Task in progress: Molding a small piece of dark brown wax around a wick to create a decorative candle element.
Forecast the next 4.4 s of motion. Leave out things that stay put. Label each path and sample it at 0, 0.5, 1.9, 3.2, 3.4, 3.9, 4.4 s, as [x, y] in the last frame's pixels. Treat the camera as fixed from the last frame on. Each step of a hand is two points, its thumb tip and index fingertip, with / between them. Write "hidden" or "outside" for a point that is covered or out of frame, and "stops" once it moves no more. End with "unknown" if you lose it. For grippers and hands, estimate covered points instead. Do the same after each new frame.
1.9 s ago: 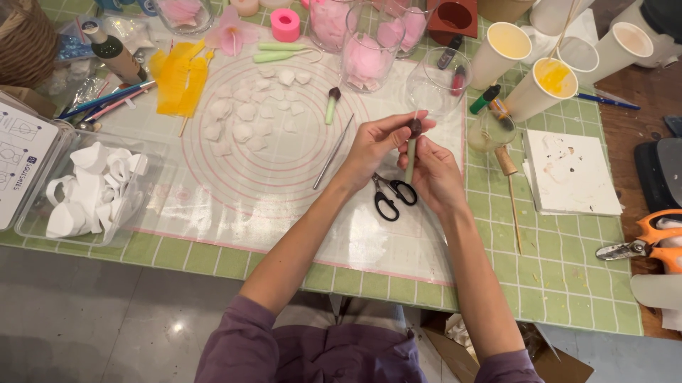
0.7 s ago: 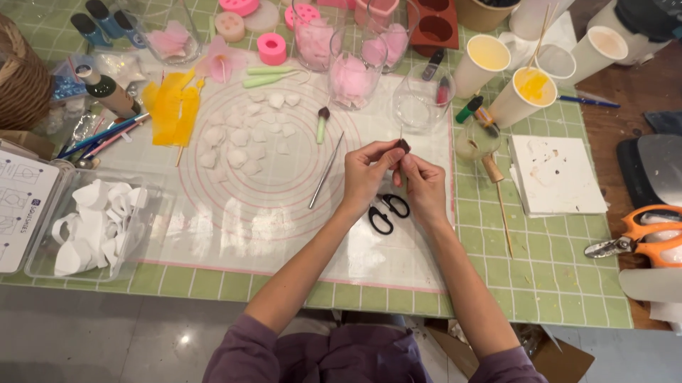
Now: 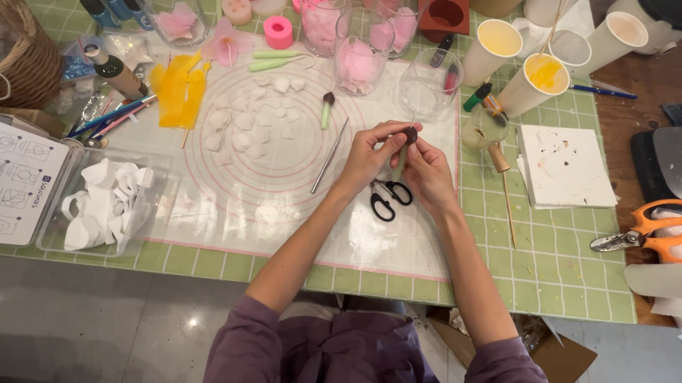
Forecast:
green wax stem with dark brown bud and wick: [408, 139] [410, 136] [405, 142] [403, 156] [404, 154] [411, 144] [413, 142]
left hand: [404, 136]/[416, 125] [409, 139]/[414, 124] [403, 133]/[412, 128] [403, 143]/[419, 138] [405, 141]/[421, 139] [401, 135]/[416, 119] [407, 135]/[417, 119]
right hand: [411, 145]/[396, 142] [408, 145]/[399, 137] [404, 145]/[392, 153] [418, 149]/[408, 170] [416, 148]/[400, 164] [421, 141]/[402, 146] [417, 146]/[405, 142]

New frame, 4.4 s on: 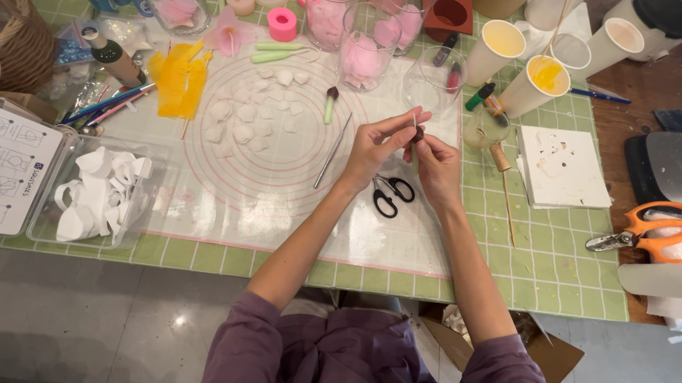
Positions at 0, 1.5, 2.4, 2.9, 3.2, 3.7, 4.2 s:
right hand: [420, 142]/[408, 138] [415, 140]/[400, 150] [410, 141]/[399, 138] [409, 142]/[401, 135] [411, 141]/[404, 135] [409, 142]/[402, 140] [407, 143]/[396, 133]

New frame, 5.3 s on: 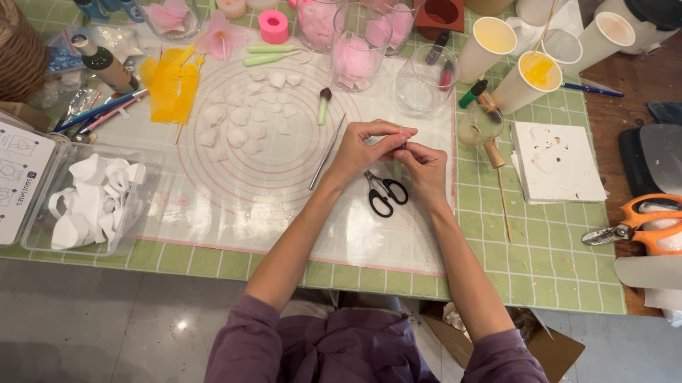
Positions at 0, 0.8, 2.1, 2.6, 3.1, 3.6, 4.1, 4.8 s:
green wax stem with dark brown bud and wick: [404, 146] [402, 153] [406, 141] [407, 147] [409, 143] [397, 128] [408, 138] [411, 139]
left hand: [403, 137]/[410, 133] [408, 146]/[418, 138] [407, 143]/[417, 129] [407, 146]/[416, 136] [409, 148]/[419, 126] [407, 142]/[405, 123] [413, 148]/[407, 126] [413, 149]/[406, 123]
right hand: [397, 152]/[391, 147] [400, 156]/[393, 150] [403, 150]/[401, 141] [399, 152]/[395, 147] [404, 148]/[399, 142] [405, 152]/[407, 127] [417, 143]/[418, 125] [420, 141]/[421, 131]

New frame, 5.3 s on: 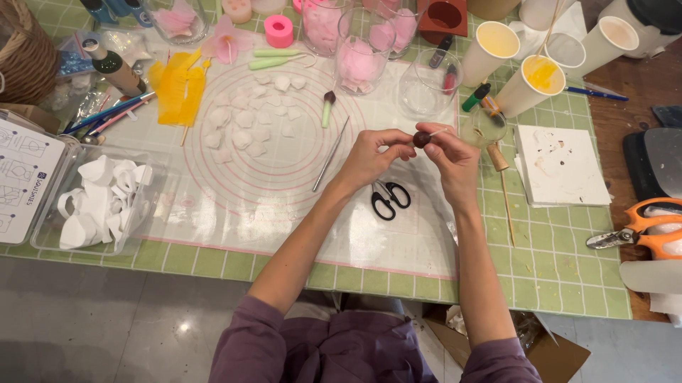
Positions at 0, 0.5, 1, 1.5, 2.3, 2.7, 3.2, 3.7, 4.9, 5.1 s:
green wax stem with dark brown bud and wick: [420, 139] [418, 143] [416, 138] [417, 141] [420, 148] [421, 151] [426, 151] [429, 142] [400, 150] [402, 151]
left hand: [408, 149]/[416, 144] [407, 153]/[416, 150] [406, 149]/[413, 143] [409, 152]/[412, 143] [408, 156]/[417, 153] [409, 158]/[416, 161] [414, 157]/[423, 161] [406, 137]/[410, 144] [402, 132]/[415, 134] [404, 137]/[419, 139]
right hand: [426, 145]/[422, 134] [427, 147]/[424, 138] [429, 145]/[432, 123] [429, 145]/[428, 138] [431, 147]/[428, 134] [431, 151]/[425, 143] [425, 155]/[414, 146] [430, 140]/[418, 132] [408, 147]/[390, 154] [409, 150]/[397, 161]

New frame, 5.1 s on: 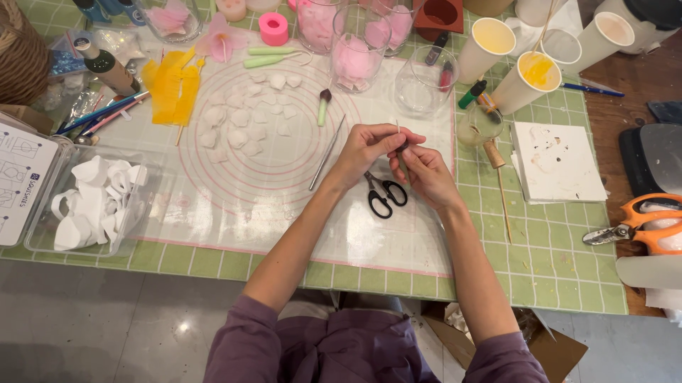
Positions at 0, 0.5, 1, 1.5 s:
right hand: [407, 150]/[395, 161] [413, 148]/[397, 148] [421, 145]/[403, 150] [410, 148]/[399, 152]

